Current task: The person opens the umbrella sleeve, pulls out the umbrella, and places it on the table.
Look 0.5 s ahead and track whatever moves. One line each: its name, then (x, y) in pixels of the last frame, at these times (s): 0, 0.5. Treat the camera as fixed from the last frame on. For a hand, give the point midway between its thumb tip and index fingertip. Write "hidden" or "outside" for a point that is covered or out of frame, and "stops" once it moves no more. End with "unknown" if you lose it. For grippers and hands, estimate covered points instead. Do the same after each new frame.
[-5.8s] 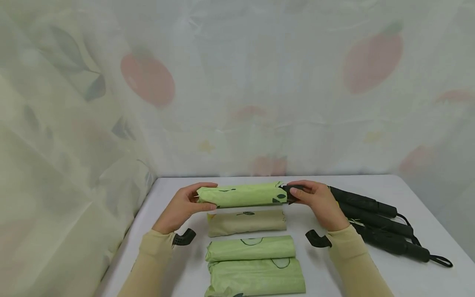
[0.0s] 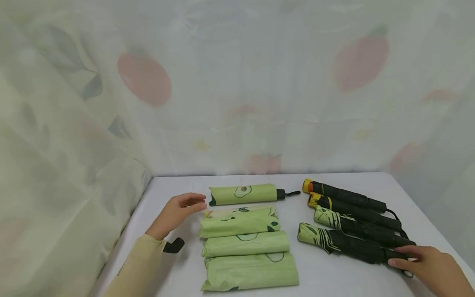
right hand: (392, 265) (313, 204)

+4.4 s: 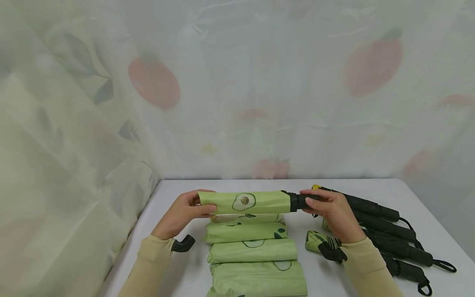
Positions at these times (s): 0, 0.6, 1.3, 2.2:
green avocado-print umbrella sleeve: (244, 202) (242, 201) (239, 199) (232, 198)
left hand: (210, 204) (207, 201) (203, 202) (198, 202)
right hand: (298, 196) (303, 194) (310, 192) (314, 191)

